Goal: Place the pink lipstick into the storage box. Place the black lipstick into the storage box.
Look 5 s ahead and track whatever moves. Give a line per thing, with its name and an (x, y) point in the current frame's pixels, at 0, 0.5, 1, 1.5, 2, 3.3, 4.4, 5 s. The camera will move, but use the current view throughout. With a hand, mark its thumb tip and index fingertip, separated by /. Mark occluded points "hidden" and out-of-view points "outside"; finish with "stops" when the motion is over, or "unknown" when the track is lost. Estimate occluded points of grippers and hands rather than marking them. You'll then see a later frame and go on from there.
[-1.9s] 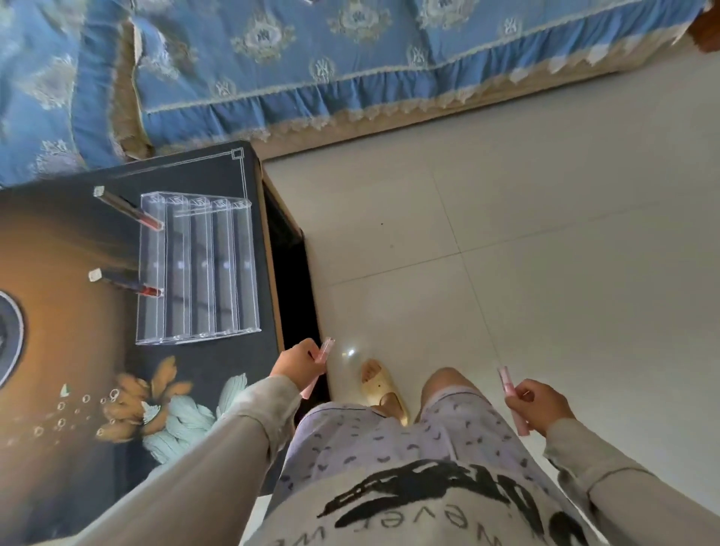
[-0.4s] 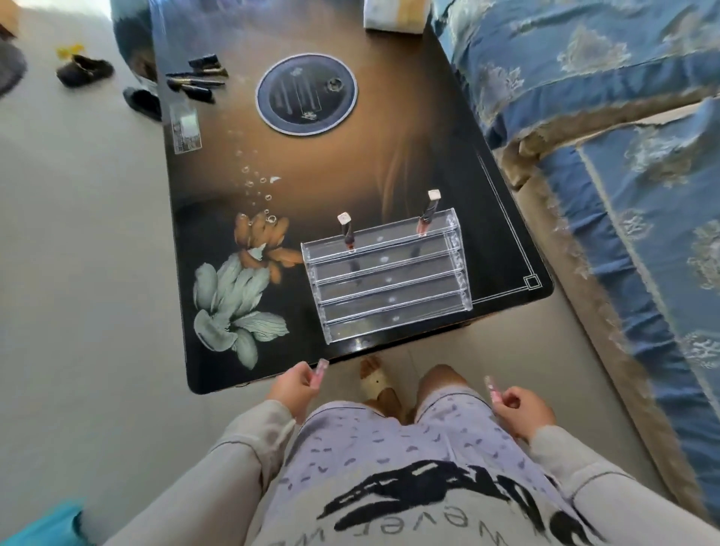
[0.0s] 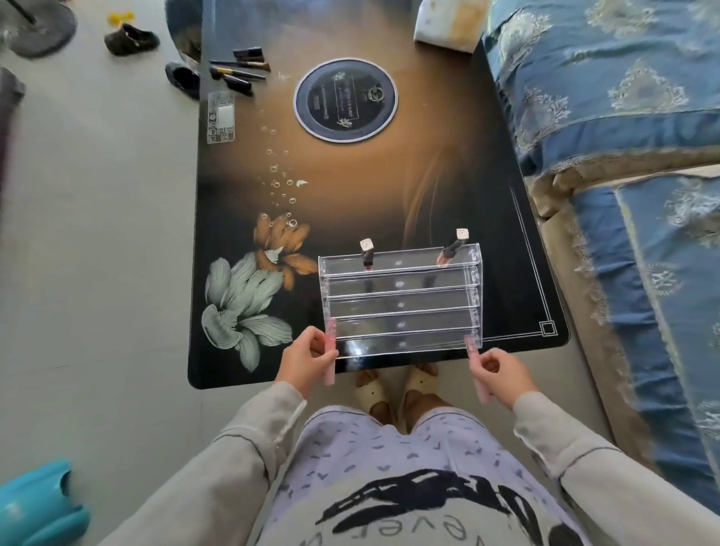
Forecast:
pink lipstick tube: (330, 350) (349, 280) (359, 280) (365, 281) (366, 282) (369, 273) hidden hidden
pink lipstick tube: (476, 368) (464, 269) (456, 270) (450, 271) (448, 274) (448, 271) hidden hidden
left hand: (334, 351)/(330, 349) (364, 280)/(357, 275) (365, 279)/(363, 277) (371, 280)/(369, 276) (372, 288)/(365, 274) outside outside outside
right hand: (469, 358)/(472, 370) (457, 267)/(459, 263) (449, 270)/(450, 267) (442, 275)/(443, 272) (443, 283)/(441, 276) (447, 394)/(447, 395) (249, 482)/(253, 487) (84, 433)/(85, 442)

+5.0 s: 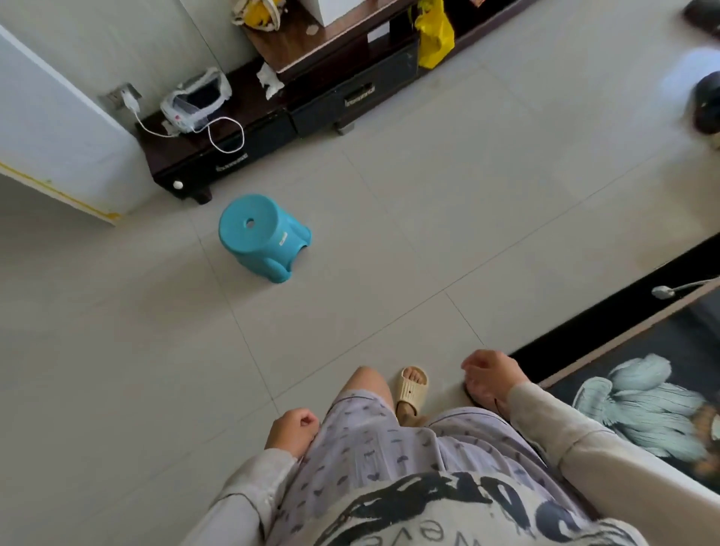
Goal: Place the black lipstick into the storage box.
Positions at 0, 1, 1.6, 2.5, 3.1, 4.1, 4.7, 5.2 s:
left hand: (313, 424)/(319, 431) (487, 136)/(497, 133) (579, 95)/(596, 88) outside outside outside outside outside
right hand: (468, 367)/(459, 369) (569, 290)/(557, 287) outside outside outside outside outside outside

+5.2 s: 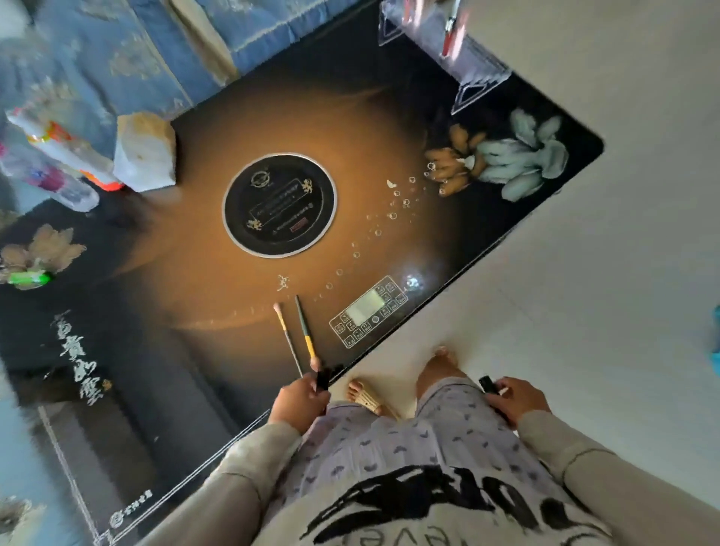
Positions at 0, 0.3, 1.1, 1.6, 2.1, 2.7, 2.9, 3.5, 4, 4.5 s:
black lipstick tube: (322, 383) (403, 328) (551, 249) (683, 115) (640, 108) (619, 76) (589, 33) (528, 17) (550, 20) (543, 31)
black lipstick tube: (491, 390) (564, 425) (714, 329) outside outside outside (707, 16) outside outside outside
left hand: (322, 390)/(317, 386) (403, 335)/(395, 329) (554, 254)/(537, 252) (669, 126)/(681, 107) (647, 111)/(632, 116) (620, 87)/(628, 78) (591, 44)/(597, 35) (536, 19)/(533, 22) (558, 16)/(556, 14) (546, 26)/(547, 30)
right hand: (480, 393)/(488, 390) (558, 416)/(561, 417) (719, 315)/(712, 320) outside outside outside (705, 6)/(701, 15) outside outside outside

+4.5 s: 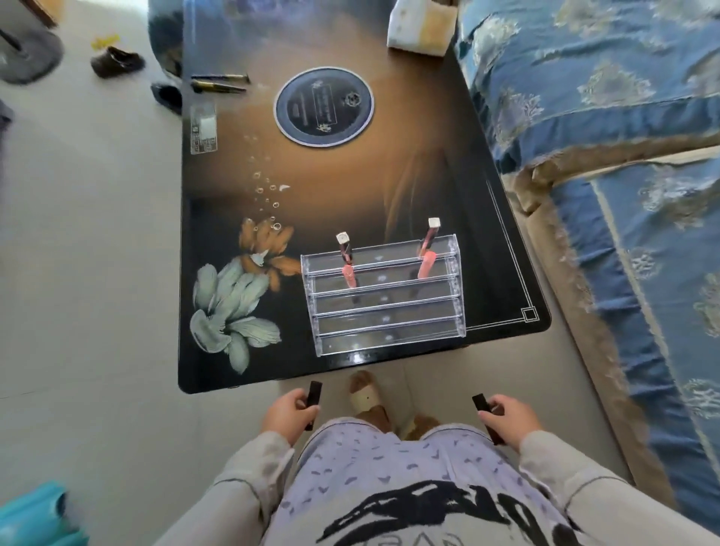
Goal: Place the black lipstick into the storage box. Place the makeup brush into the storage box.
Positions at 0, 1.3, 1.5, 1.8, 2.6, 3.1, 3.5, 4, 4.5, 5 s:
black lipstick tube: (312, 400) (351, 298) stops
black lipstick tube: (487, 418) (429, 286) (427, 286) (427, 288) (425, 288) (425, 289) (425, 289) (425, 289) (425, 289) hidden
left hand: (316, 408)/(312, 409) (357, 303)/(352, 292) (358, 301)/(352, 291) (357, 304)/(353, 294) (357, 304)/(354, 293) (339, 323)/(330, 302) (307, 424)/(313, 428) (284, 433)/(290, 428) outside outside
right hand: (479, 412)/(483, 410) (426, 292)/(426, 282) (426, 292)/(424, 283) (426, 293)/(424, 287) (421, 294)/(421, 287) (439, 306)/(442, 283) (472, 391)/(469, 387) (462, 374)/(460, 375) (414, 388)/(418, 398) (350, 430)/(352, 438)

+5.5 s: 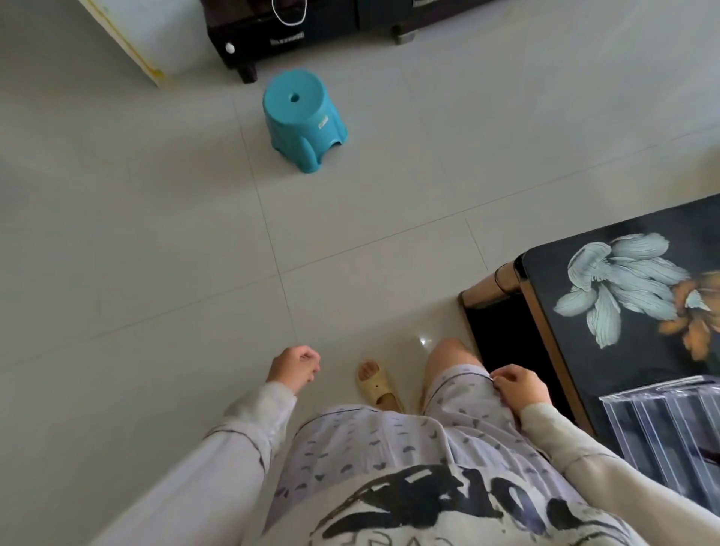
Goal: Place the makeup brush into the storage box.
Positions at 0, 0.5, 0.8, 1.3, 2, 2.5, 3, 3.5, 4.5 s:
left hand: (309, 363)/(320, 367) (340, 282)/(342, 290) (355, 219)/(354, 228) (442, 64)/(452, 59) (570, 28)/(564, 41) outside/(674, 10) outside outside outside
right hand: (496, 380)/(488, 377) (499, 256)/(488, 262) (522, 202)/(511, 207) (549, 183)/(540, 184) (679, 133)/(671, 134) outside outside outside outside

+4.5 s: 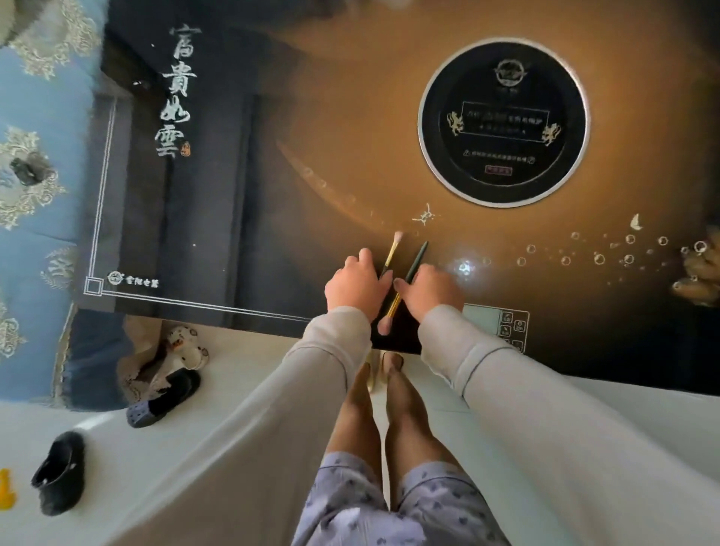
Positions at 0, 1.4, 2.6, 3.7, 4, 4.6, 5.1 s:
thin makeup brush: (388, 261) (310, 372) (655, 509) outside outside outside outside
green and gold makeup brush: (403, 288) (511, 475) outside outside outside outside outside
left hand: (386, 267)/(366, 264) (296, 393)/(302, 388) (644, 510)/(639, 519) outside outside outside outside
right hand: (397, 276)/(412, 282) (507, 489)/(503, 481) outside outside outside outside outside

